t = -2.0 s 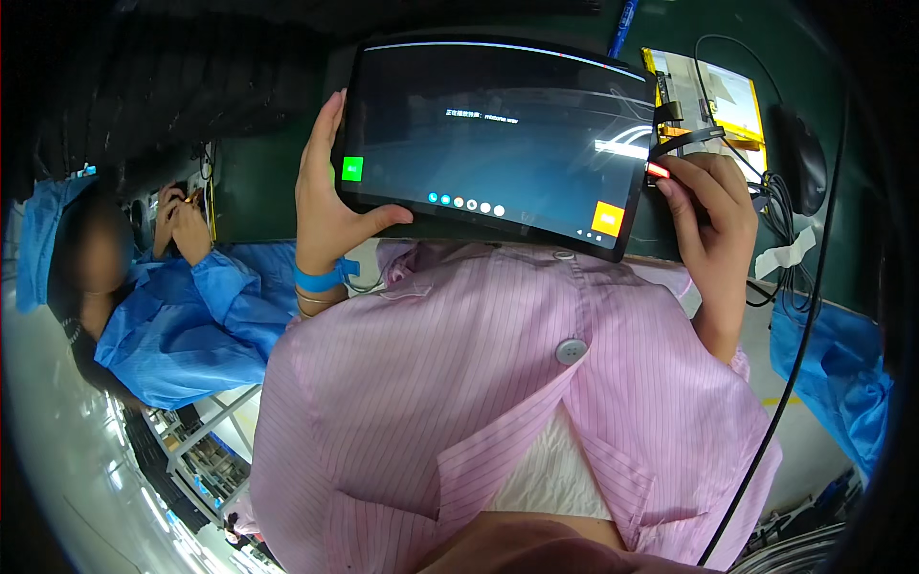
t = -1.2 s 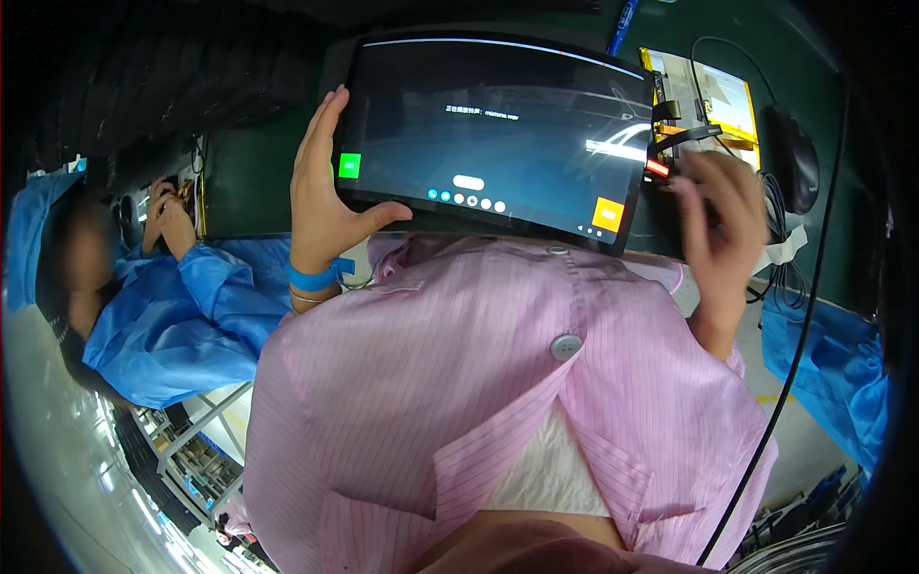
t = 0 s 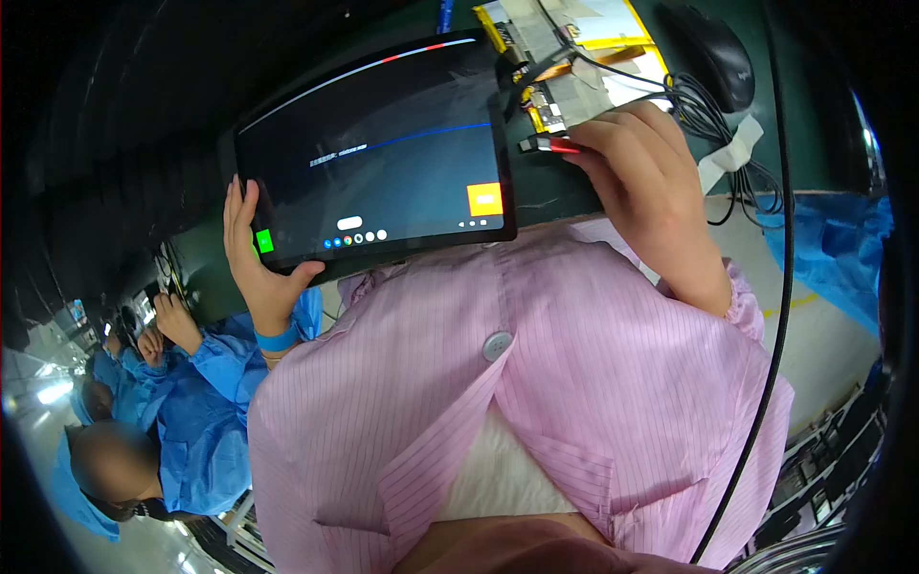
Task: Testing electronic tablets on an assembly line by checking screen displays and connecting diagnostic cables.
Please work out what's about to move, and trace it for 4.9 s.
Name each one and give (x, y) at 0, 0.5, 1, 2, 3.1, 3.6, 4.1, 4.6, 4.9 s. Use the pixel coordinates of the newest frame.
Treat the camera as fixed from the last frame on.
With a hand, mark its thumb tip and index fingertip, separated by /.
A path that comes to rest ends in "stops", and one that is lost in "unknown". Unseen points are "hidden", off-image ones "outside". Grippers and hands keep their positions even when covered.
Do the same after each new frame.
red USB adapter cable: (560, 145) (509, 124) (519, 126) (619, 111) (604, 98) (592, 150) (569, 226) stops
black USB plug cable: (528, 145) (528, 145) (528, 145) (528, 145) hidden (559, 131) (570, 127) stops
right hand: (589, 161)/(587, 137) (554, 134)/(554, 116) (541, 136)/(543, 116) (710, 50)/(743, 36) (619, 113)/(609, 91) (587, 141)/(572, 110) (590, 137)/(588, 119) stops

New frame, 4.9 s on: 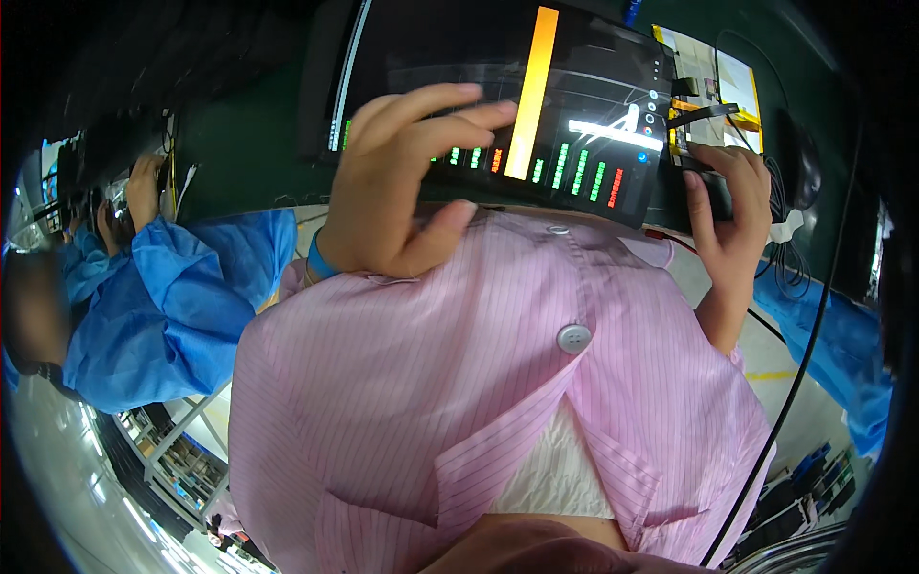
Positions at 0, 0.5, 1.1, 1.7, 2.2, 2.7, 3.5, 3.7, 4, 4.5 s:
black tablet with open back: (505, 100) (492, 93) (485, 94) (490, 91) (494, 89) (495, 95) (474, 96) stops
black USB plug cable: (691, 161) (654, 148) (629, 139) (641, 140) (650, 139) (652, 145) (652, 159) (644, 152) (644, 150) (647, 143)
left hand: (459, 196)/(481, 130) (363, 145)/(291, 68) (408, 181)/(294, 58) unknown
right hand: (690, 174)/(697, 156) (680, 162)/(690, 148) (666, 151)/(674, 142) (661, 152)/(671, 139) (661, 154)/(676, 139) (657, 159)/(673, 146) (674, 172)/(687, 159) (663, 172)/(674, 154) (671, 167)/(683, 149) (665, 158)/(677, 139)

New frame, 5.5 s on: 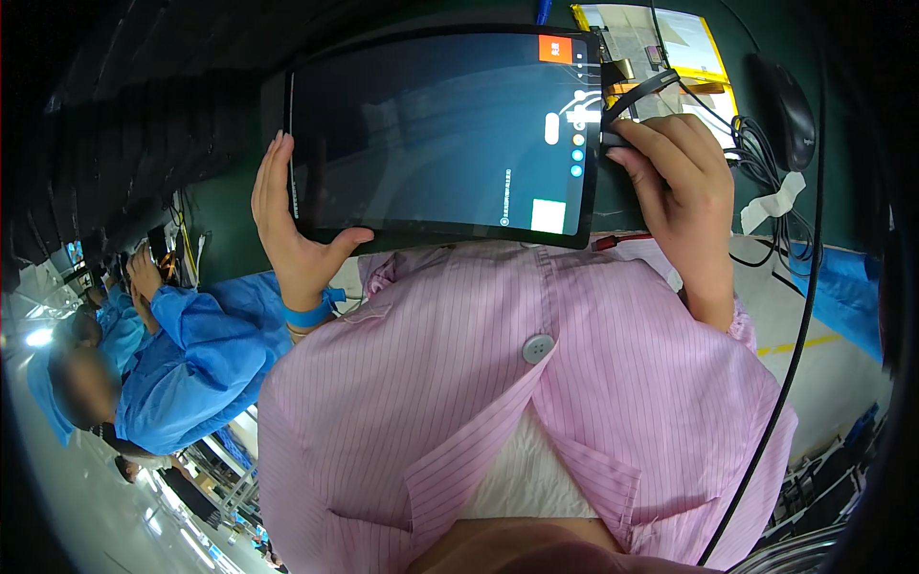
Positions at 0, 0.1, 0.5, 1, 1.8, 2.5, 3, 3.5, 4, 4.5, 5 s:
black tablet with open back: (441, 133) (443, 133) (447, 131) (451, 128) (440, 135) (439, 126) (438, 120) (428, 114) stops
black USB plug cable: (613, 139) (614, 140) (616, 138) (616, 139) (634, 179) (647, 215) stops
right hand: (618, 153)/(623, 128) (617, 154)/(623, 127) (574, 262)/(560, 213) (620, 158)/(623, 127) (664, 207)/(672, 186) (675, 68)/(662, 30) (682, 122)/(667, 78) (664, 129)/(650, 88) (662, 129)/(656, 92) (664, 130)/(656, 95) (635, 76)/(645, 69)

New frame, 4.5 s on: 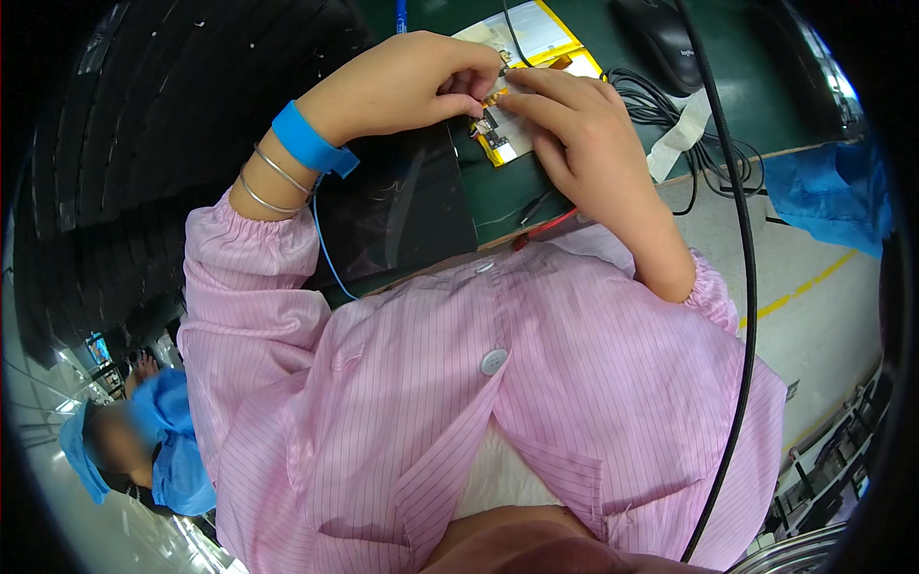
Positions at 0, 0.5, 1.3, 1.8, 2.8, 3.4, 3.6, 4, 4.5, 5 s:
black tablet with open back: (376, 181) (376, 181) (376, 181) (335, 196) (350, 178) (339, 203) stops
blue marker pen: (402, 14) (402, 14) (402, 14) (402, 14) (402, 14) (415, 1) (430, 23) (454, 170) (502, 176) (519, 173)
left hand: (470, 110)/(470, 90) (453, 120)/(443, 91) (233, 249)/(213, 218) (244, 252)/(231, 243) (364, 277)/(372, 249) (427, 233)/(367, 154) (411, 241)/(346, 164) (423, 245)/(350, 166) unknown
right hand: (537, 125)/(513, 98) (490, 91)/(497, 79) (479, 73)/(499, 58) (368, 229)/(382, 174) (418, 149)/(366, 117) (418, 30)/outside (406, 5)/outside (461, 141)/(450, 115) (463, 187)/(469, 177) (470, 167)/(477, 153)

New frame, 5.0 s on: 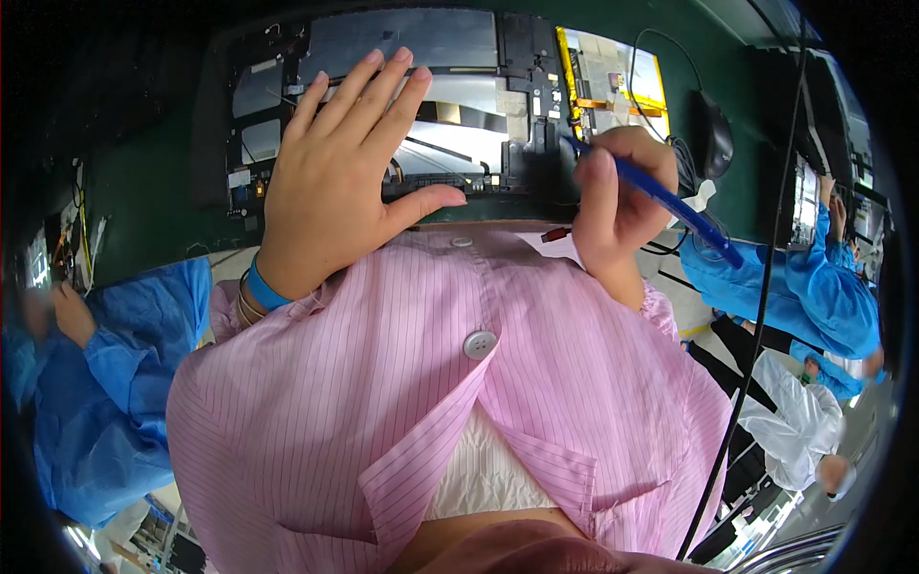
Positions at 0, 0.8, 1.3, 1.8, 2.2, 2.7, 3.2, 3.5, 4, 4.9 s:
black tablet with open back: (402, 108) (402, 108) (372, 109) (661, 103) outside hidden hidden hidden hidden hidden
blue marker pen: (658, 195) (562, 6) stops
black foam tray: (391, 110) (391, 110) (369, 117) (658, 112) outside hidden hidden hidden hidden hidden
black tablet with open back: hidden hidden hidden hidden hidden hidden hidden hidden (363, 137) (295, 131)
left hand: (445, 200)/(427, 74) (390, 181)/(359, 76) (296, 201)/(199, 123) (263, 285)/(212, 112) unknown
right hand: (581, 156)/(595, 149) outside (477, 174)/(529, 112) (764, 214)/(749, 175) (736, 12)/(721, 8) unknown

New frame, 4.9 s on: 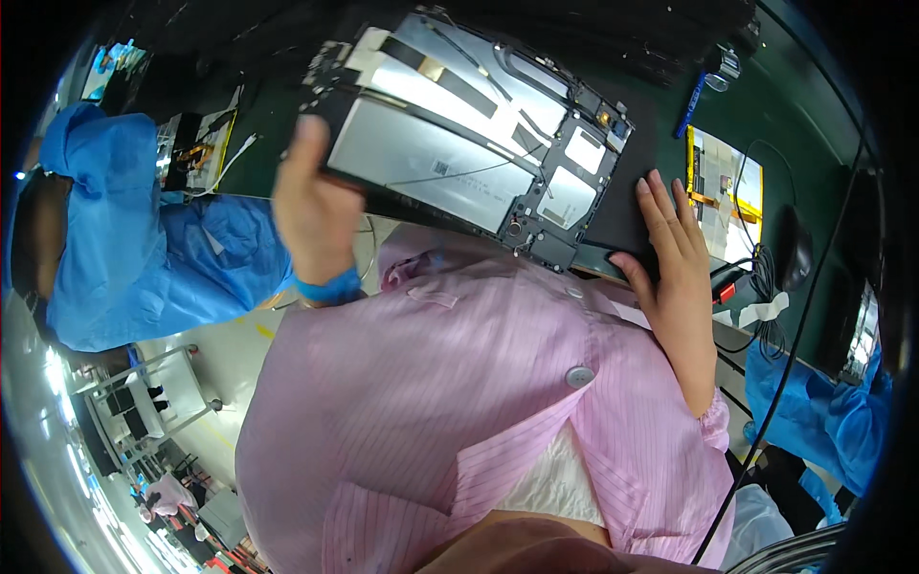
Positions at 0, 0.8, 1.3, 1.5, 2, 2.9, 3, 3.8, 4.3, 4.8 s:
black tablet with open back: (467, 141) (517, 129) (587, 143) (568, 144) (580, 162) (601, 167) stops
black foam tray: (517, 165) (550, 130) stops
left hand: (335, 128)/(315, 97) (496, 176)/outside (605, 225)/(682, 198) (610, 233)/(665, 183) (632, 246)/(665, 179) (713, 191)/(722, 181) (692, 181)/(696, 174) (666, 172)/(671, 171) stops
right hand: (621, 256)/(642, 184) (687, 210)/(654, 153) (732, 216)/(724, 223) (723, 201)/(718, 206) (723, 235)/(714, 234) (710, 237)/(718, 232) (714, 224)/(725, 219) (699, 216)/(713, 206) (701, 215)/(714, 205) (684, 214)/(689, 184)

